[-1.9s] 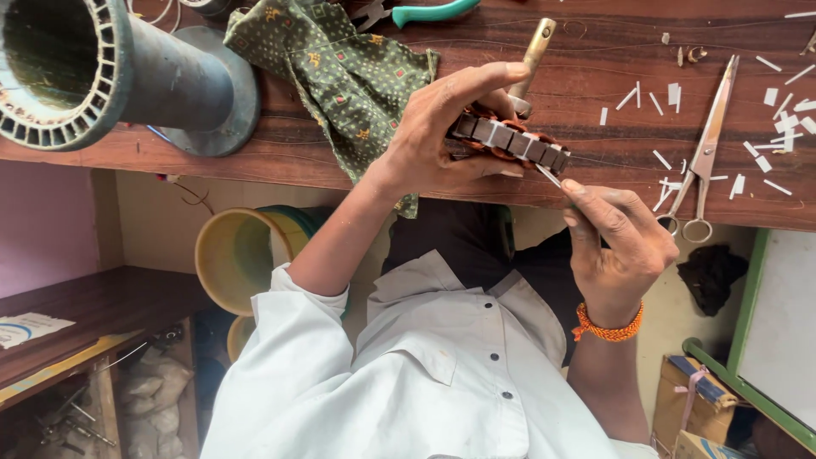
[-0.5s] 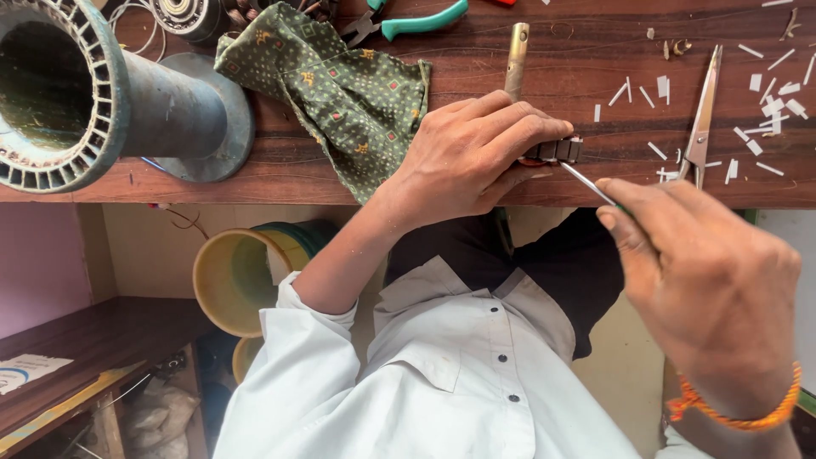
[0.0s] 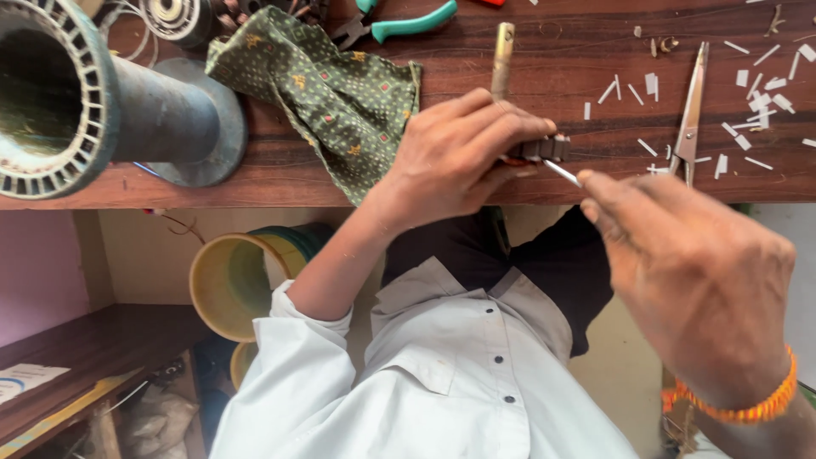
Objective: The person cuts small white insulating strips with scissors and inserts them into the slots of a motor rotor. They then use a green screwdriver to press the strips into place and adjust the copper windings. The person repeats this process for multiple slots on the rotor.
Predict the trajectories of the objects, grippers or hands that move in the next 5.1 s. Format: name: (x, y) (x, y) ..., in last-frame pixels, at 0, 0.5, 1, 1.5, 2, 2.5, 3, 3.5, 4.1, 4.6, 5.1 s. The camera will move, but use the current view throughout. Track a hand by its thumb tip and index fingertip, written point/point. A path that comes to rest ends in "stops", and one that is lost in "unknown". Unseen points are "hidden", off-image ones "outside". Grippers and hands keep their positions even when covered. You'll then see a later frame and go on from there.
copper-wound motor rotor with shaft: (525, 148) (519, 152) (510, 147) (517, 151) (514, 146) (510, 144) (511, 149) (504, 137) (527, 147) (537, 154) (534, 147)
green screwdriver: (576, 182) (576, 188) (579, 195) (580, 217) (575, 188) (587, 151) (617, 103) (550, 44) (592, 13) (771, 140) (649, 207)
left hand: (533, 166)/(546, 125) (513, 169)/(538, 130) (511, 166)/(524, 124) (520, 169)/(535, 130) (514, 169)/(530, 128) (504, 165)/(522, 121) (508, 173)/(530, 126) (523, 167)/(527, 90) (526, 168)/(527, 120) (542, 177)/(539, 123) (543, 171)/(535, 123)
right hand: (589, 212)/(590, 178) (592, 202)/(587, 172) (577, 203)/(583, 172) (575, 207)/(575, 181) (577, 173)/(572, 152) (591, 141)/(580, 122) (613, 107)/(620, 82) (624, 121)/(617, 113) (647, 33)/(652, 4) outside (663, 203)/(759, 161)

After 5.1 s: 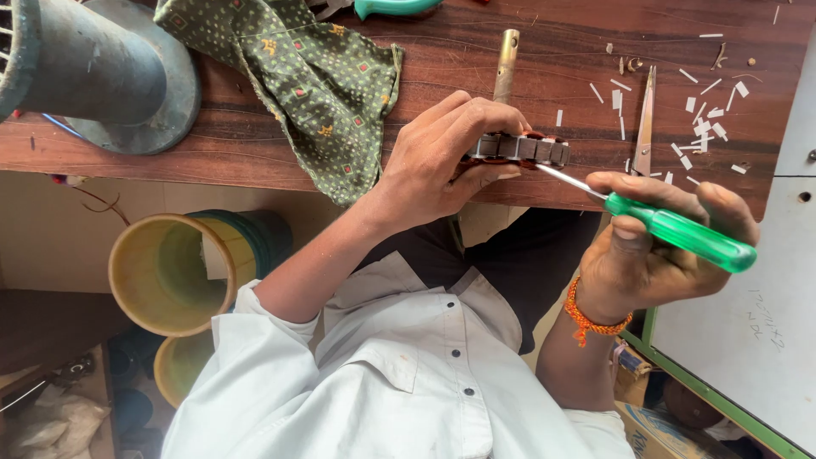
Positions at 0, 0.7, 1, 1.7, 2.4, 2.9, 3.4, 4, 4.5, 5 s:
copper-wound motor rotor with shaft: (513, 149) (516, 157) (523, 141) (527, 148) (517, 155) (511, 156) (515, 157) (520, 154) (510, 168) (533, 133)
green screwdriver: (644, 214) (628, 208) (608, 231) (598, 232) (747, 222) (595, 251) (586, 203) (553, 227) (579, 211) (581, 188)
left hand: (518, 174)/(517, 125) (527, 186)/(531, 127) (533, 166)/(550, 112) (523, 170)/(552, 123) (521, 181)/(536, 132) (518, 180)/(529, 134) (522, 184)/(535, 132) (521, 173)/(550, 128) (504, 192)/(542, 157) (505, 204)/(531, 111)
right hand: (629, 214)/(712, 182) (611, 217)/(660, 162) (586, 214)/(608, 190) (584, 198)/(610, 173) (710, 207)/(773, 179) (583, 251)/(580, 224) (570, 212)/(583, 189) (558, 209)/(563, 195) (595, 195)/(586, 178) (622, 177)/(589, 161)

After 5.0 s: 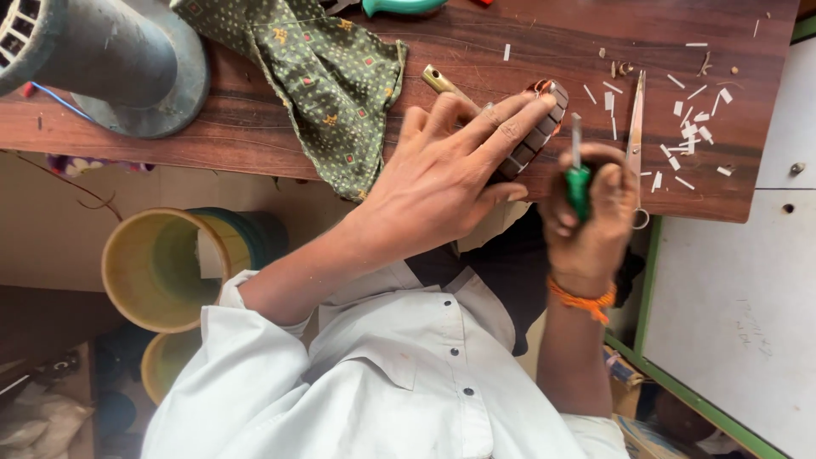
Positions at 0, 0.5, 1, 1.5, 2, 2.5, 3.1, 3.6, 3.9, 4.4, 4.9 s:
copper-wound motor rotor with shaft: (532, 130) (459, 131) (516, 106) (515, 113) (514, 124) (515, 115) (518, 98) (519, 107) stops
green screwdriver: (578, 176) (522, 119) (558, 182) (543, 215) (580, 194) (523, 187) (514, 188) (568, 212) (559, 232) (554, 229) (531, 217)
left hand: (503, 200)/(530, 108) (453, 211)/(483, 67) (516, 197)/(528, 67) (519, 193)/(517, 68) (506, 200)/(525, 85) (504, 192)/(519, 73) (517, 173)/(528, 56) (521, 188)/(521, 74) (519, 193)/(517, 87) (517, 198)/(518, 97) (523, 194)/(521, 99)
right hand: (617, 176)/(585, 161) (555, 113)/(516, 105) (550, 183)/(563, 160) (522, 196)/(536, 168) (547, 179)/(542, 149) (519, 188)/(522, 162) (516, 190)/(533, 148) (564, 208)/(572, 188) (552, 218)/(562, 195) (542, 216)/(551, 187) (526, 215)/(544, 178)

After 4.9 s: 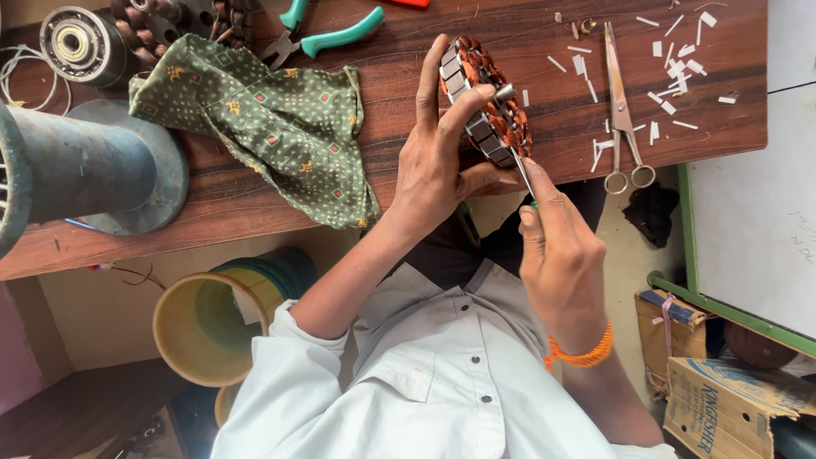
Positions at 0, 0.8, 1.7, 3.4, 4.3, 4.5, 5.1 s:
copper-wound motor rotor with shaft: (486, 102) (485, 101) (486, 94) (673, 83) (694, 184) (574, 128) (509, 121)
green screwdriver: (532, 200) (586, 207) (505, 50) stops
round metal ball bearing: (79, 45) (79, 45) (79, 45) hidden (485, 122) (485, 122) hidden
green patterned cloth: (270, 125) (270, 125) (270, 125) (270, 125) (252, 131) (276, 135) (276, 135)
left hand: (517, 179)/(484, 92) (515, 169)/(486, 93) (517, 160)/(463, 62) unknown
right hand: (523, 204)/(532, 162) (554, 210)/(557, 175) (527, 151)/(542, 112) (733, 105)/(701, 79) (748, 196)/(715, 169) (642, 141)/(604, 109) (549, 106)/(570, 50)

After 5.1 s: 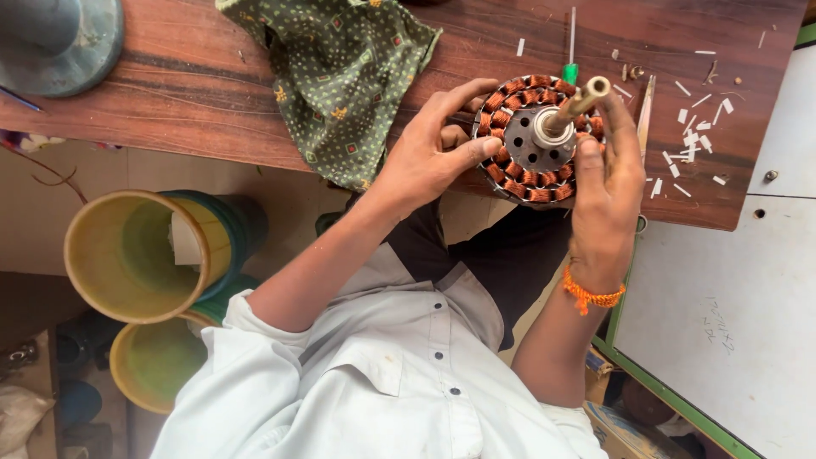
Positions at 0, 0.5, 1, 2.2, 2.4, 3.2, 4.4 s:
copper-wound motor rotor with shaft: (539, 138) (534, 141) (531, 137) (528, 94) (524, 93) (525, 88) (527, 96)
left hand: (494, 148)/(491, 86) (444, 137)/(447, 102) (487, 121)/(481, 62) (465, 113)/(468, 73) (497, 120)/(499, 74) (508, 128)/(499, 112) (495, 209)/(485, 199)
right hand: (582, 136)/(612, 92) (713, 136)/(730, 112) (525, 203)/(603, 141) (620, 198)/(612, 191) (632, 196)/(622, 192) (542, 169)/(534, 154) (575, 218)/(573, 213)

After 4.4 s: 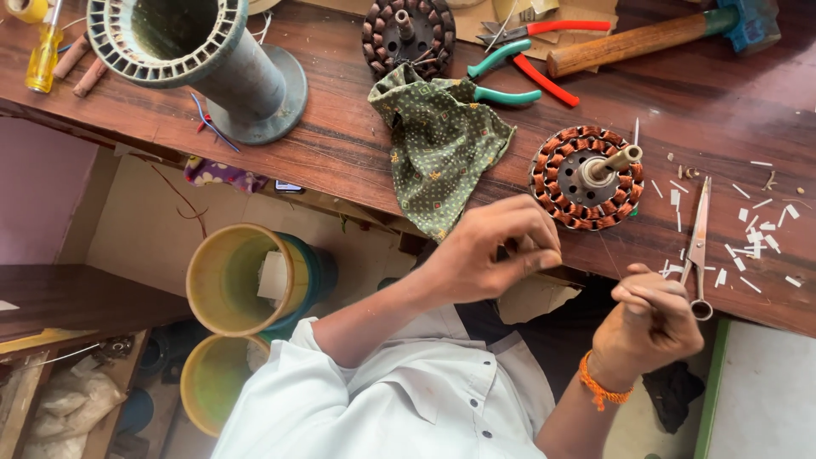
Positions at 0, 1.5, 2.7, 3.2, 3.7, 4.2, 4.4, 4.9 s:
left hand: (555, 265)/(546, 256) (596, 251)/(596, 224) (602, 249)/(600, 223) (596, 247)/(595, 231) (597, 249)/(584, 243) (594, 246)/(591, 243) (593, 248)/(593, 244) (584, 248)/(593, 243)
right hand: (634, 294)/(633, 293) (646, 299)/(661, 308) (625, 257)/(636, 262) (617, 257)/(629, 256) (626, 291)/(634, 263) (604, 314)/(614, 263) (592, 311)/(597, 288) (590, 297)/(597, 256)

